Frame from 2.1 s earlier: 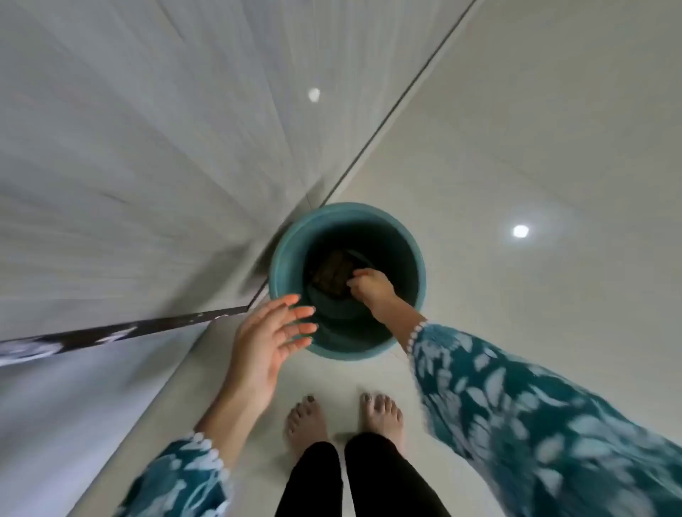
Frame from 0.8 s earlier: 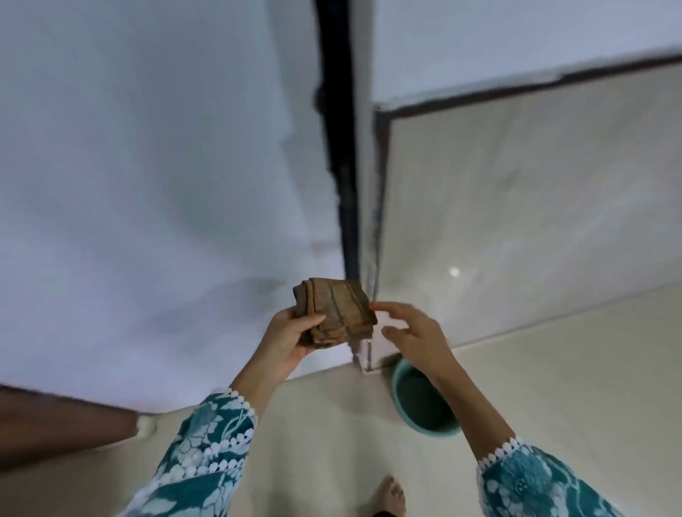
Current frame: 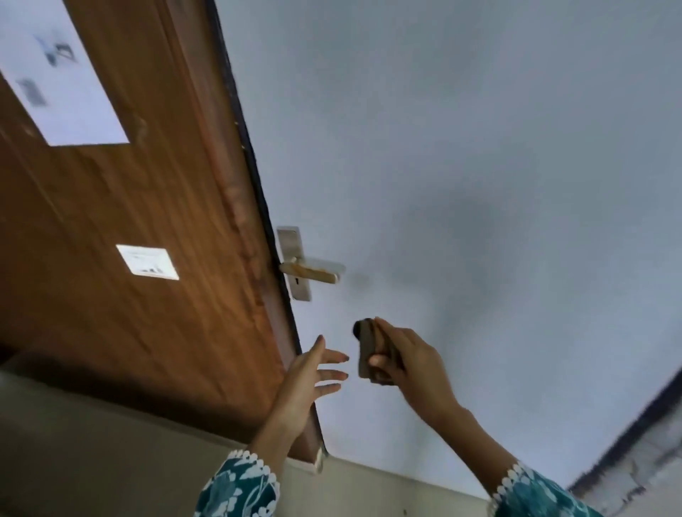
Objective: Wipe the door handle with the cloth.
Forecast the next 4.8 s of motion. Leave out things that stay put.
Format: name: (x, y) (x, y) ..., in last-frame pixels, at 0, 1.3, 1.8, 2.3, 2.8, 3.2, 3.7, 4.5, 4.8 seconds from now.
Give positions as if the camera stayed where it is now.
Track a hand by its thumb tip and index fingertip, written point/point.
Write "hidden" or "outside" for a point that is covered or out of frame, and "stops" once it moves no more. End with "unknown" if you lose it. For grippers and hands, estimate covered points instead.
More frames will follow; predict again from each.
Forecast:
brown plaid cloth: (371, 350) (297, 250) (314, 269) (307, 269) (286, 264) (294, 266) (315, 271) (329, 280) (331, 285)
left hand: (325, 337)/(347, 357) (231, 235)/(226, 218) (245, 235)/(227, 209) (245, 237)/(227, 209) (248, 239)/(231, 212) stops
right hand: (371, 355)/(372, 318) (298, 258)/(298, 235) (322, 277)/(319, 267) (322, 280)/(309, 268) (301, 277)/(290, 266) (306, 272)/(300, 265) (326, 287)/(313, 268) (335, 280)/(337, 261) (335, 285)/(339, 267)

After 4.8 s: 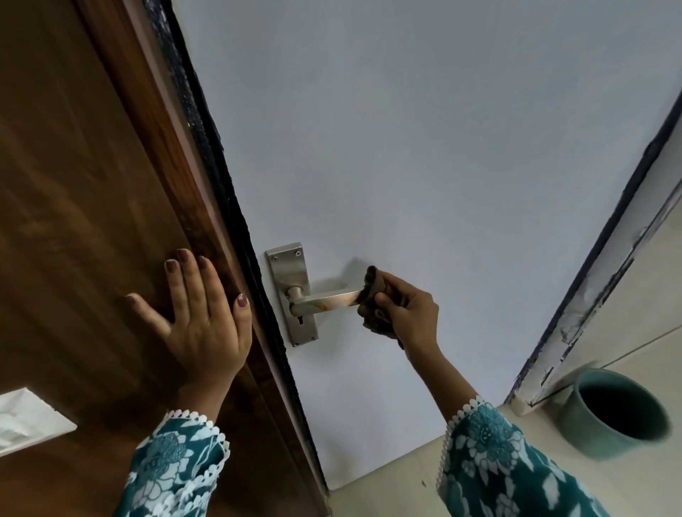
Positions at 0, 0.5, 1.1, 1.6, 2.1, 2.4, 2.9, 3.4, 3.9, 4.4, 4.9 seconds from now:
brown plaid cloth: (373, 302) (349, 345) (298, 353) (291, 351) (302, 363) (382, 320) (335, 315) (313, 325) (300, 328) (307, 319) (368, 304)
left hand: (235, 291)/(198, 254) (235, 292)/(198, 255) (243, 303)/(213, 269) (245, 306)/(218, 271) stops
right hand: (380, 299)/(374, 274) (361, 325)/(354, 309) (309, 333)/(294, 321) (293, 323)/(279, 321) (308, 338)/(293, 327) (379, 318)/(390, 293) (336, 326)/(343, 297) (315, 336)/(319, 307) (301, 332)/(304, 305) (306, 326)/(314, 301) (369, 305)/(376, 286)

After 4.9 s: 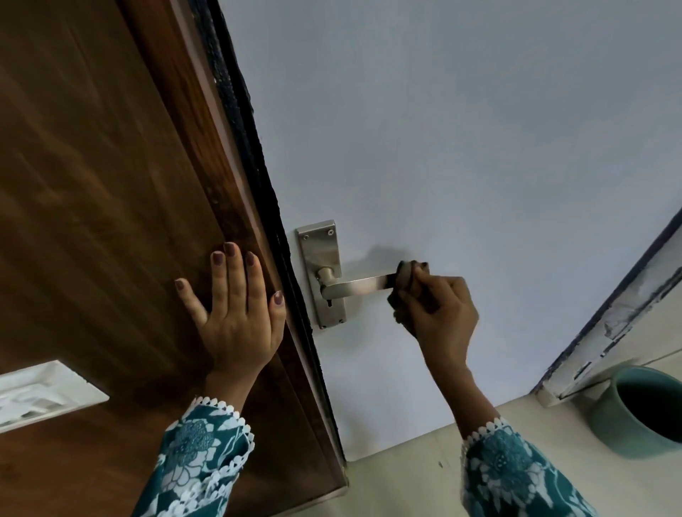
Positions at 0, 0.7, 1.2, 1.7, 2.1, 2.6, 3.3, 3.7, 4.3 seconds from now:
brown plaid cloth: (404, 290) (339, 304) (365, 294) (365, 320) (385, 339) (373, 257) (345, 280) (396, 275) (360, 268)
left hand: (273, 288)/(248, 253) (276, 290)/(248, 253) (275, 291)/(248, 255) (296, 318)/(257, 276) (357, 325)/(355, 331) (278, 292)/(283, 275) (271, 260)/(236, 215) (280, 257)/(240, 218) (281, 267)/(250, 227)
right hand: (405, 291)/(413, 271) (338, 307)/(342, 285) (363, 297)/(372, 278) (372, 301)/(370, 289) (434, 284)/(375, 293) (375, 274)/(376, 259) (353, 292)/(348, 269) (386, 292)/(384, 264) (320, 289)/(310, 272)

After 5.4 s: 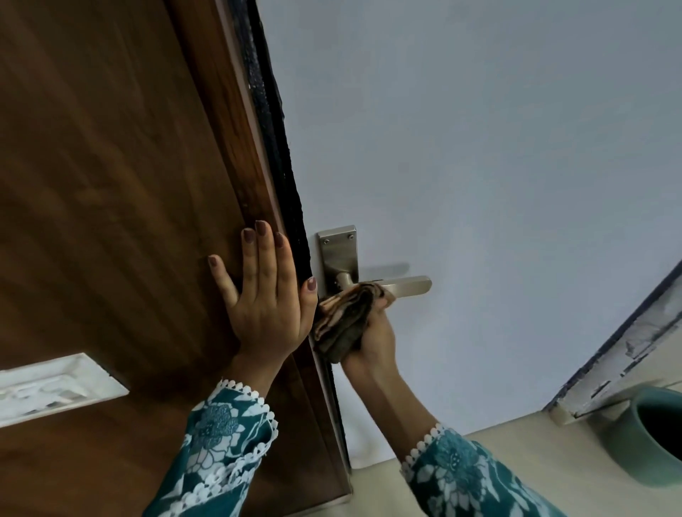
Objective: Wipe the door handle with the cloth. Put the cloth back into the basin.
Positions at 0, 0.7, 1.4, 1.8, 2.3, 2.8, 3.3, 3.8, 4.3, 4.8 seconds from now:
brown plaid cloth: (344, 320) (357, 318) (414, 308) (407, 278) (379, 276) (417, 291) (333, 334) (465, 356) (642, 381) outside
left hand: (307, 274)/(277, 233) (295, 284)/(278, 242) (296, 282)/(279, 242) (294, 281)/(279, 243) (296, 284)/(277, 244) (294, 281)/(277, 243) (297, 283)/(278, 242) (430, 334)/(418, 305) (634, 355)/(624, 360) outside
right hand: (368, 292)/(351, 288) (384, 291)/(365, 291) (429, 280)/(417, 278) (371, 296)/(363, 275) (344, 297)/(334, 271) (424, 291)/(410, 268) (350, 303)/(331, 304) (466, 329)/(453, 333) (671, 339)/(634, 354) outside

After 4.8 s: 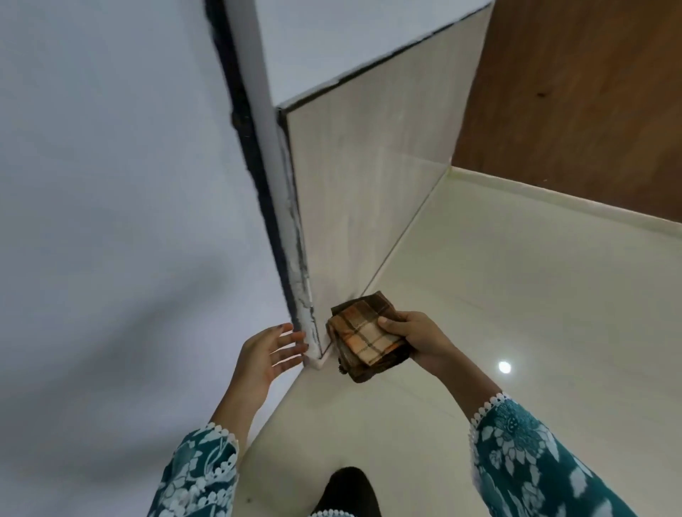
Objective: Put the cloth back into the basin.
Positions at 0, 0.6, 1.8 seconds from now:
brown plaid cloth: (367, 336) (422, 277) (362, 331)
left hand: (284, 328)/(295, 328) (371, 270)/(374, 274) (346, 316)/(349, 313)
right hand: (378, 322)/(373, 325) (427, 270)/(427, 272) (373, 329)/(374, 333)

